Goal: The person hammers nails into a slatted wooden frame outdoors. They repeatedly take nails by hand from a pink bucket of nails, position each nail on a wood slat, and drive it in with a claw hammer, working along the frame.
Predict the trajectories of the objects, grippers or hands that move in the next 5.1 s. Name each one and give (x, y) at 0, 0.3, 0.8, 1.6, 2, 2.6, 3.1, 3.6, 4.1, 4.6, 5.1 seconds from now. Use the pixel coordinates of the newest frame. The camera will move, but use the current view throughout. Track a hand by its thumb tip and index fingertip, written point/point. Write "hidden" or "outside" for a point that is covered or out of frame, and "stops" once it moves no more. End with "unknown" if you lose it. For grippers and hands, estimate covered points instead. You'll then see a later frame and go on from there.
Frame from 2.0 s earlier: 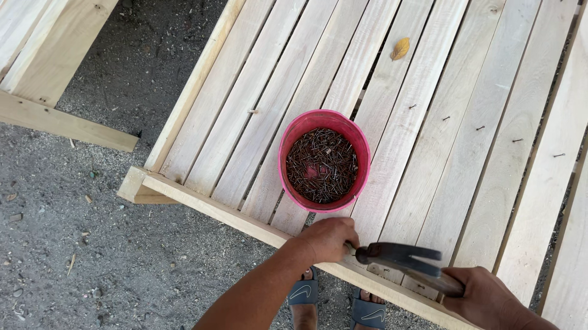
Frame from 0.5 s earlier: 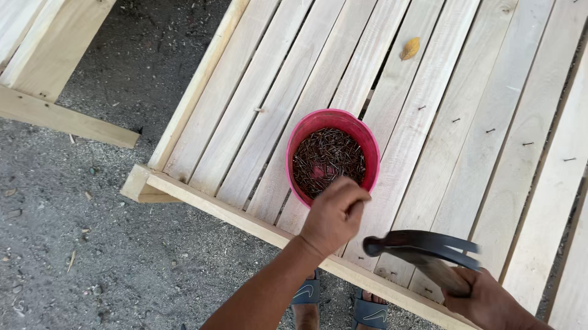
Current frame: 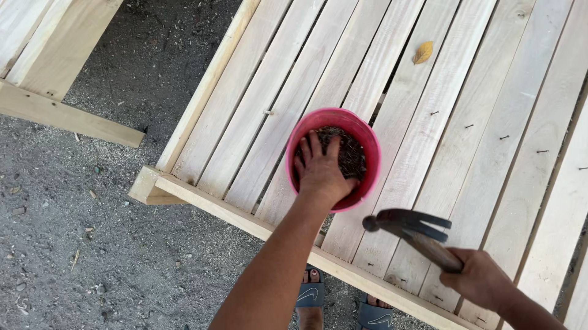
claw hammer with wooden handle: (418, 238) (401, 205) (394, 196) (401, 194) (398, 193) (393, 190) (392, 188) (405, 251) (404, 260) (401, 264) (389, 271)
pink bucket of nails: (333, 159) (274, 128) (270, 124) stops
small metal nail: hidden hidden hidden hidden hidden (282, 144) (279, 147) (335, 226) (344, 248) stops
left hand: (356, 186)/(335, 135) (304, 144)/(276, 107) (298, 150)/(302, 144) (294, 147)/(294, 145) (291, 160)/(292, 151) (286, 151)/(286, 149) (280, 152)/(280, 144) (341, 226)/(343, 225) (339, 251)/(340, 251) (340, 254)/(341, 255) (334, 253)/(338, 252)
right hand: (441, 278)/(438, 263) (422, 242)/(423, 235) (412, 232)/(415, 222) (418, 233)/(423, 226) (416, 231)/(420, 226) (408, 228)/(412, 224) (408, 226)/(413, 219) (441, 286)/(432, 270) (436, 299)/(430, 283) (434, 301)/(429, 288) (425, 305)/(423, 291)

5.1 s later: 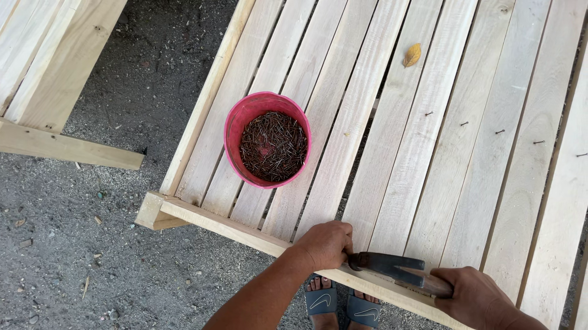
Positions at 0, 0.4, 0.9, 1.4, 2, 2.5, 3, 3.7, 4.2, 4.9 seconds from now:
claw hammer with wooden handle: (400, 271) (428, 273) (416, 273) (408, 255) (433, 266) (407, 262) (410, 255) (419, 224) (388, 194) (397, 200)
left hand: (343, 258)/(347, 257) (345, 245)/(346, 237) (355, 235)/(342, 168) (354, 234)/(342, 166) (353, 234)/(342, 169) (355, 235)/(344, 168) (355, 234)/(343, 168) (342, 191)/(345, 180) (308, 169)/(311, 154) (305, 158)/(310, 155)
right hand: (439, 302)/(436, 288) (442, 298)/(441, 285) (439, 296)/(439, 289) (435, 289)/(439, 285) (438, 286)/(437, 268) (445, 291)/(440, 273) (449, 287)/(441, 270) (439, 262)/(439, 249) (402, 233)/(405, 224) (408, 239)/(414, 236)

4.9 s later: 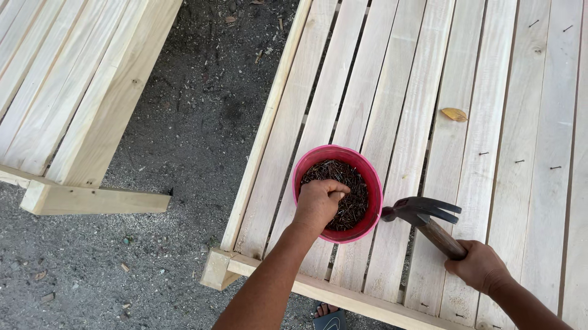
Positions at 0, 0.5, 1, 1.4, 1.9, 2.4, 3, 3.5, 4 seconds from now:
claw hammer with wooden handle: (430, 225) (431, 221) (423, 221) (436, 290) (436, 289) (422, 296) (422, 292) (439, 290) (423, 280)
small metal nail: (345, 193) (338, 190) (385, 230) (371, 275) (376, 283) hidden hidden hidden hidden
left hand: (344, 193)/(348, 190) (335, 192)/(345, 187) (386, 228)/(386, 226) (367, 275)/(374, 273) (372, 283)/(375, 285) (368, 282)/(371, 281) (366, 282)/(371, 280) (361, 252)/(367, 252) (362, 251)/(369, 251)
right hand: (448, 266)/(452, 261) (446, 260)/(448, 253) (443, 262)/(445, 256) (478, 319)/(470, 305) (473, 322)/(469, 310) (469, 322)/(459, 308) (466, 324)/(457, 306) (457, 314)/(465, 290) (466, 319)/(458, 306)

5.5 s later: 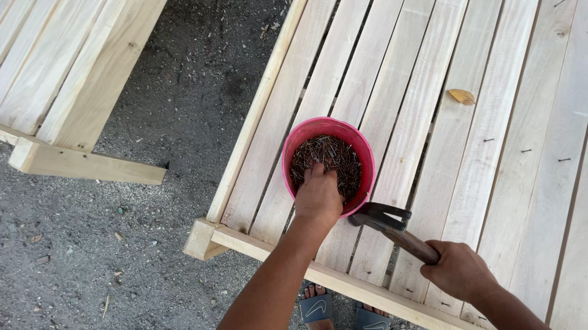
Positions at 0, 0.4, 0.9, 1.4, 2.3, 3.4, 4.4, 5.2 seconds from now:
claw hammer with wooden handle: (395, 231) (381, 211) (397, 204) (402, 204) (402, 212) (407, 256) (399, 269) (418, 271)
pink bucket of nails: (328, 167) (318, 150) (307, 137) stops
small metal nail: hidden hidden hidden (316, 153) (334, 223) (342, 254) (338, 257) (338, 259)
left hand: (343, 195)/(336, 178) (337, 169)/(339, 166) (317, 158)/(315, 150) (311, 154)/(311, 153) (335, 220)/(337, 220) (339, 256)/(341, 255) (335, 262)/(338, 259) (328, 236)/(343, 214)
right hand: (427, 271)/(424, 259) (400, 259)/(401, 249) (412, 248)/(415, 247) (418, 249)/(423, 249) (421, 259)/(420, 243) (440, 297)/(440, 293) (438, 304)/(435, 289) (433, 298)/(434, 287)

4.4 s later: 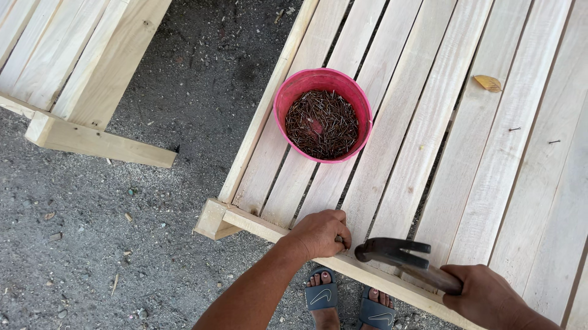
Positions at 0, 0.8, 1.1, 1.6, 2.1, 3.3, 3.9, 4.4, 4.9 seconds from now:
claw hammer with wooden handle: (407, 261) (426, 265) (399, 239) (432, 257) (425, 259) (406, 254) (401, 241) (412, 250) (400, 248)
left hand: (343, 251)/(346, 248) (337, 225)/(352, 204) (338, 225)/(354, 208) (340, 246)/(352, 248) (341, 247)/(354, 254) (346, 248)/(352, 243) (341, 218)/(361, 207) (332, 223)/(359, 216) (330, 223)/(359, 218)
right hand: (446, 298)/(443, 283) (440, 292)/(443, 281) (433, 277)/(430, 260) (453, 284)/(461, 283) (456, 288)/(457, 284) (441, 284)/(434, 263) (431, 277)/(429, 267) (444, 286)/(441, 278) (430, 283)/(426, 272)

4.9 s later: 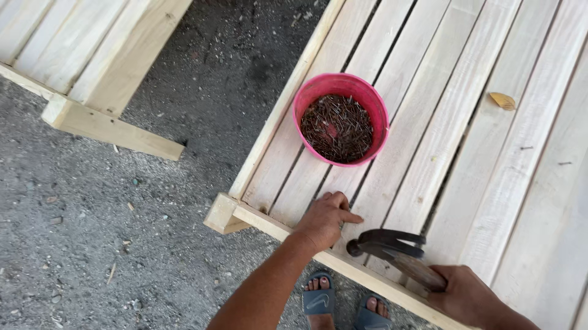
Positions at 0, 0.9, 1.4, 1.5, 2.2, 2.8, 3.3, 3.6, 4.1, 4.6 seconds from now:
claw hammer with wooden handle: (401, 258) (408, 255) (416, 229) (418, 208) (409, 207) (408, 208) (405, 205) (411, 205) (403, 234) (399, 262)
small metal nail: hidden hidden hidden hidden hidden (350, 144) (355, 145) (337, 208) (330, 234) (332, 242)
left hand: (333, 227)/(363, 225) (334, 223)/(363, 223) (342, 204)/(358, 197) (337, 184)/(350, 173) (355, 150)/(358, 145) (353, 143)/(359, 143) (352, 146)/(359, 142) (336, 210)/(338, 206) (327, 236)/(331, 235) (329, 245)/(333, 246)
right hand: (428, 295)/(424, 284) (433, 293)/(430, 283) (440, 271)/(436, 256) (438, 248)/(438, 230) (430, 241)/(431, 227) (428, 242)/(430, 230) (426, 238)/(428, 223) (430, 238)/(432, 224) (429, 274)/(429, 265) (427, 303)/(427, 289)

